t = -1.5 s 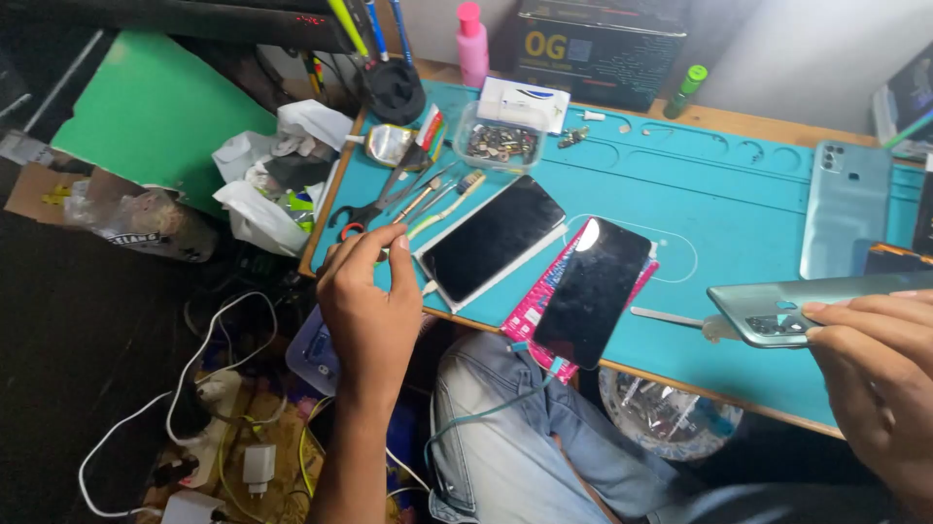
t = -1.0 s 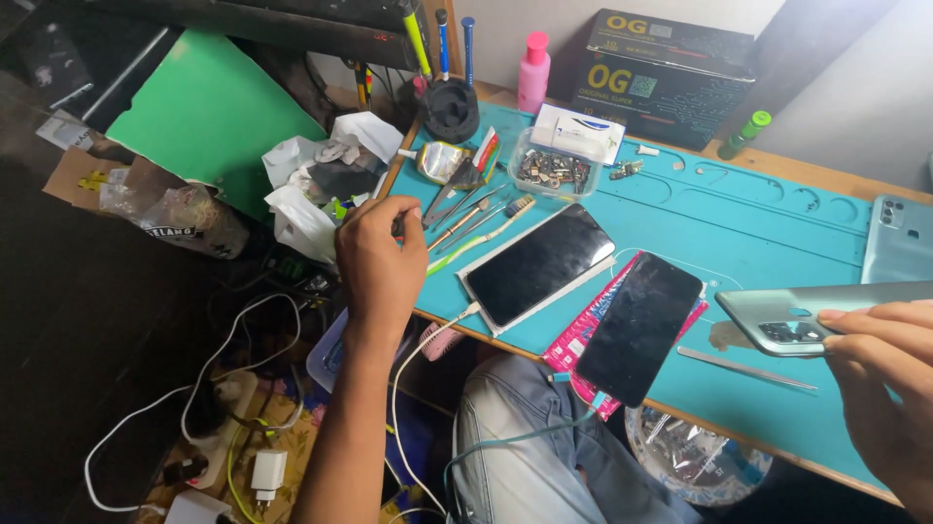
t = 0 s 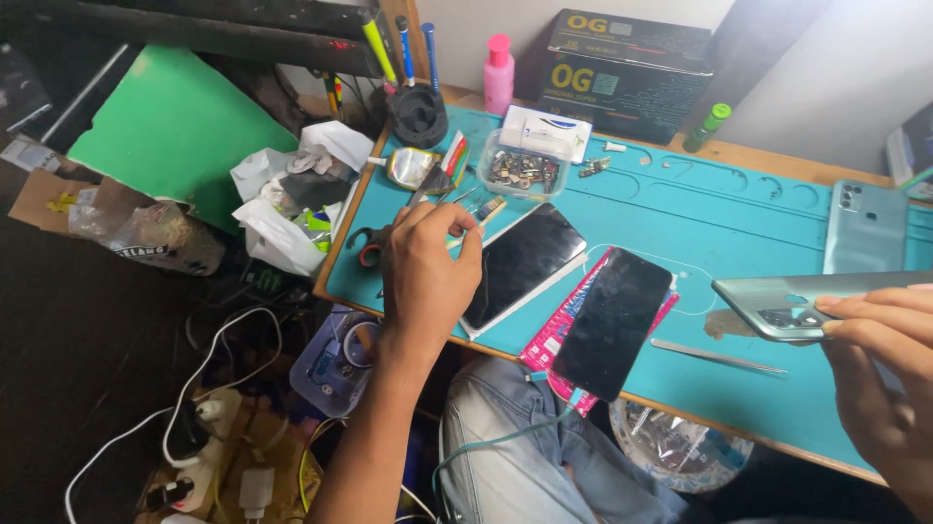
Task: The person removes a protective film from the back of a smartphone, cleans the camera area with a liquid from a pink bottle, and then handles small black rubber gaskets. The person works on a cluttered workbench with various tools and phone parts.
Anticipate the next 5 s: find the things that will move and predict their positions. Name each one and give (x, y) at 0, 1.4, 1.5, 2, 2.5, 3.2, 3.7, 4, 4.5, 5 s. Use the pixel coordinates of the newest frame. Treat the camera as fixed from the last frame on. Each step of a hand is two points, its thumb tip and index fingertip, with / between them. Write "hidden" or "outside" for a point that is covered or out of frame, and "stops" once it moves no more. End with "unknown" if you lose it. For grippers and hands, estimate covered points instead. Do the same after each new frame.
green phone back cover: (824, 303) (840, 313) (847, 316) (857, 321) (899, 339) outside outside outside outside outside
translucent plastic film: hidden hidden hidden hidden (497, 117) outside outside outside outside outside
left hand: (468, 227)/(470, 236) (458, 126)/(465, 124) (461, 130)/(466, 125) (440, 102)/(470, 98) (509, 171)/(507, 143) outside outside outside outside outside
right hand: (828, 338)/(833, 327) (855, 345)/(857, 346) (862, 348)/(861, 350) (857, 346)/(865, 348) (886, 359)/(895, 359) outside outside outside outside outside

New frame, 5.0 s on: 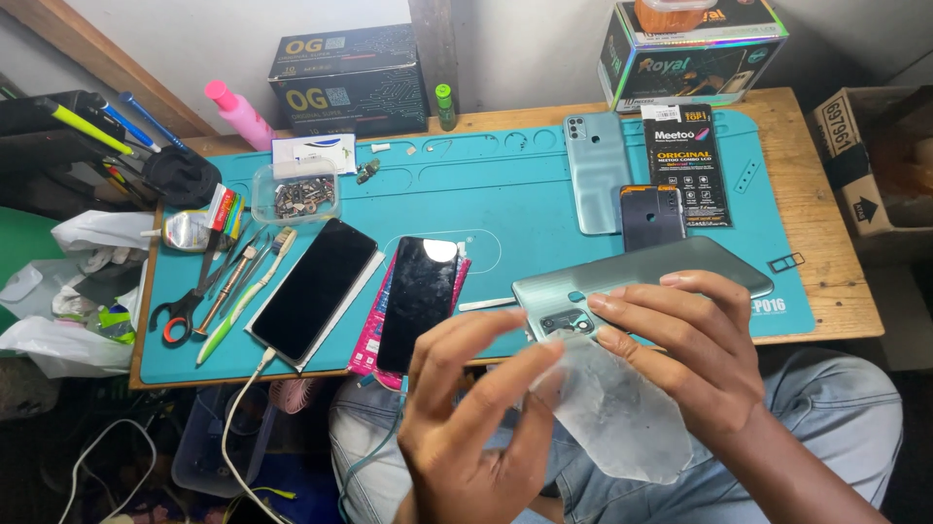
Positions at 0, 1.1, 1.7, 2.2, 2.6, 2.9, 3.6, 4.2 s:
green phone back cover: (639, 288) (599, 259) (608, 292) (607, 309) (613, 345) (612, 353) (608, 353) (605, 361)
translucent plastic film: (612, 409) (515, 312) (510, 259) (516, 248) (524, 273) (529, 282) (530, 293) (528, 291)
left hand: (552, 365)/(554, 347) (550, 290)/(527, 220) (546, 257)/(546, 232) (542, 263)/(547, 259) (554, 278)/(553, 271) (553, 288)/(555, 285) (551, 300)/(550, 295) (548, 300)/(548, 301)
right hand: (625, 344)/(601, 330) (602, 274)/(603, 203) (597, 282)/(605, 238) (595, 282)/(597, 255) (596, 279)/(588, 277) (594, 285)/(590, 286) (601, 285)/(597, 286) (599, 294)/(589, 286)

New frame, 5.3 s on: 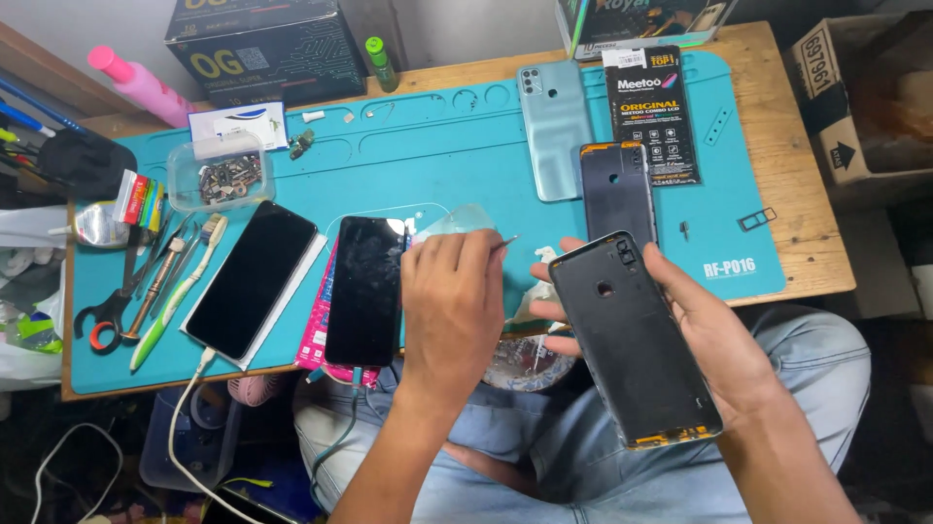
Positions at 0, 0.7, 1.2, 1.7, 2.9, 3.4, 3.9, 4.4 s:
green phone back cover: (634, 341) (605, 341) (606, 343) (582, 371) (573, 397) (594, 388) (600, 386) (572, 387)
metal tweezers: (496, 246) (574, 298) (575, 288) (550, 308) hidden (542, 321) (545, 319) hidden
left hand: (499, 248)/(498, 251) (556, 304)/(570, 296) (552, 298)/(567, 289) (554, 313)/(554, 301) (531, 329)/(531, 321) (536, 327)/(537, 321) (527, 331)/(536, 327) (535, 319)/(539, 312)
right hand: (647, 244)/(561, 248) (615, 268)/(550, 243) (608, 261)/(555, 223) (554, 327)/(551, 237) (531, 352)/(510, 269) (573, 322)/(515, 267) (584, 317)/(516, 280) (552, 340)/(523, 259)

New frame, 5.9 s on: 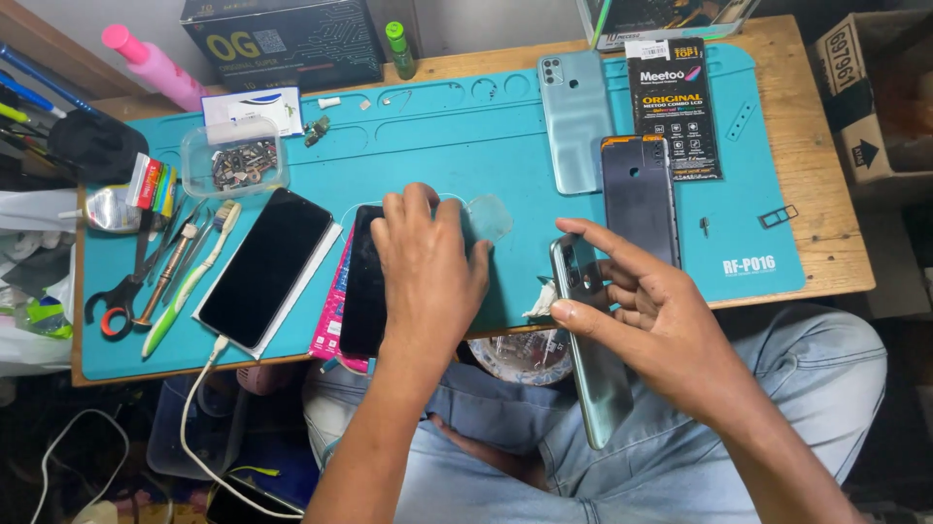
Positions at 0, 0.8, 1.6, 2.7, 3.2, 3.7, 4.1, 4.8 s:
green phone back cover: (592, 342) (587, 342) (585, 342) (578, 341) (580, 322) (569, 257) (586, 245) (607, 331)
translucent plastic film: (478, 224) (525, 313) (489, 282) (533, 273) (509, 276) (485, 219) (457, 211) (502, 285)
left hand: (484, 243)/(456, 223) (527, 321)/(505, 379) (525, 286)/(507, 305) (539, 282)/(504, 318) (535, 268)/(522, 298) (521, 214)/(503, 236) (505, 206)/(489, 216) (550, 282)/(544, 282)
right hand: (557, 308)/(557, 228) (553, 311)/(550, 227) (548, 312)/(551, 222) (543, 302)/(546, 222) (531, 318)/(564, 200) (532, 265)/(565, 140) (575, 188)/(570, 141) (657, 221)/(564, 226)

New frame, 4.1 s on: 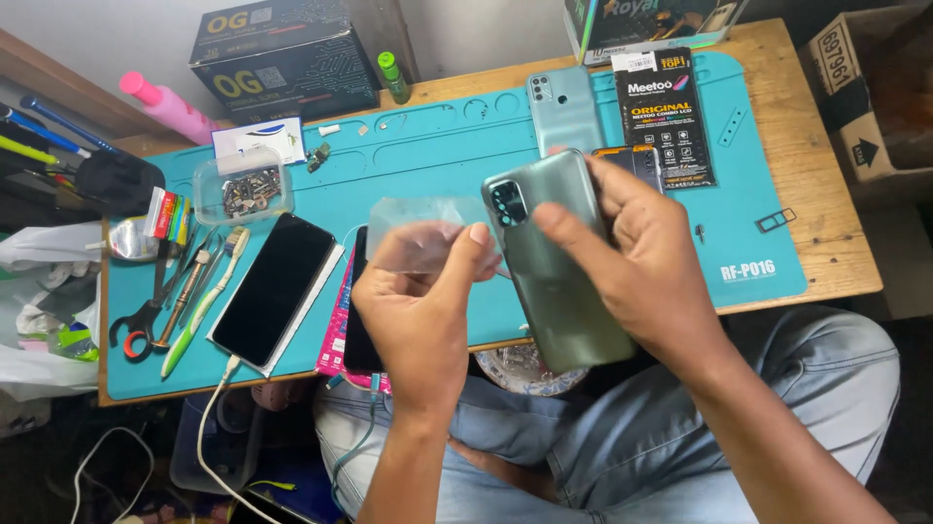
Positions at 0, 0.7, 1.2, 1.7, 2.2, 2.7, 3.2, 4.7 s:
green phone back cover: (558, 262) (588, 345) (584, 347) (583, 347) (586, 347) (583, 345) (576, 349) (575, 355)
translucent plastic film: (429, 236) (481, 302) (486, 301) (500, 316) (508, 335) (509, 336) (502, 338) (496, 347)
left hand: (477, 227)/(463, 238) (528, 298)/(524, 298) (520, 298)/(520, 301) (532, 312)/(528, 309) (525, 308)/(525, 319) (523, 309)/(527, 318) (517, 309)/(518, 325) (502, 311)/(504, 324)
right hand: (542, 209)/(539, 162) (630, 235)/(544, 242) (630, 240)/(545, 248) (640, 252)/(558, 248) (619, 238)/(536, 255) (607, 242)/(532, 263) (602, 244)/(530, 257) (595, 245)/(523, 261)

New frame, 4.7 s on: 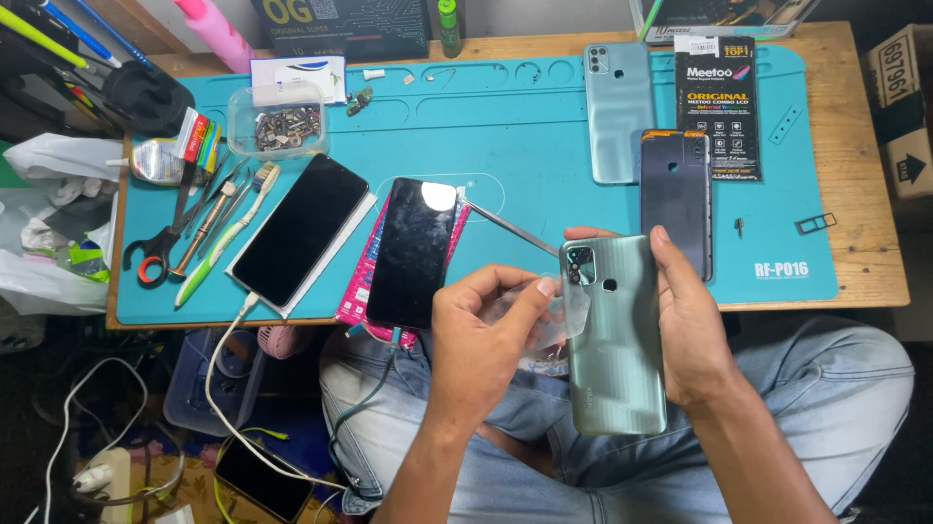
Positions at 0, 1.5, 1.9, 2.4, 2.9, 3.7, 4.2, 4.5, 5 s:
green phone back cover: (614, 335) (609, 333) (606, 334) (603, 333) (604, 325) (692, 325) (605, 307) stops
translucent plastic film: (539, 316) (541, 314) (540, 311) (539, 310) (537, 305) (613, 288) (545, 288) stops
crumpled white tissue: hidden hidden hidden hidden hidden (534, 153) (524, 136) stops
left hand: (550, 281)/(550, 294) (547, 278)/(551, 290) (545, 276)/(548, 291) (543, 276)/(549, 287) (550, 276)/(551, 286) (545, 189)/(532, 143) (561, 261)/(560, 264) (562, 259)/(563, 269) (564, 258)/(567, 274)
right hand: (653, 226)/(570, 236) (653, 226)/(571, 233) (651, 227)/(570, 234) (649, 231)/(571, 236) (644, 223)/(562, 234) (775, 230)/(669, 215) (642, 212)/(562, 210) (643, 211)/(565, 214) (639, 216)/(558, 218)

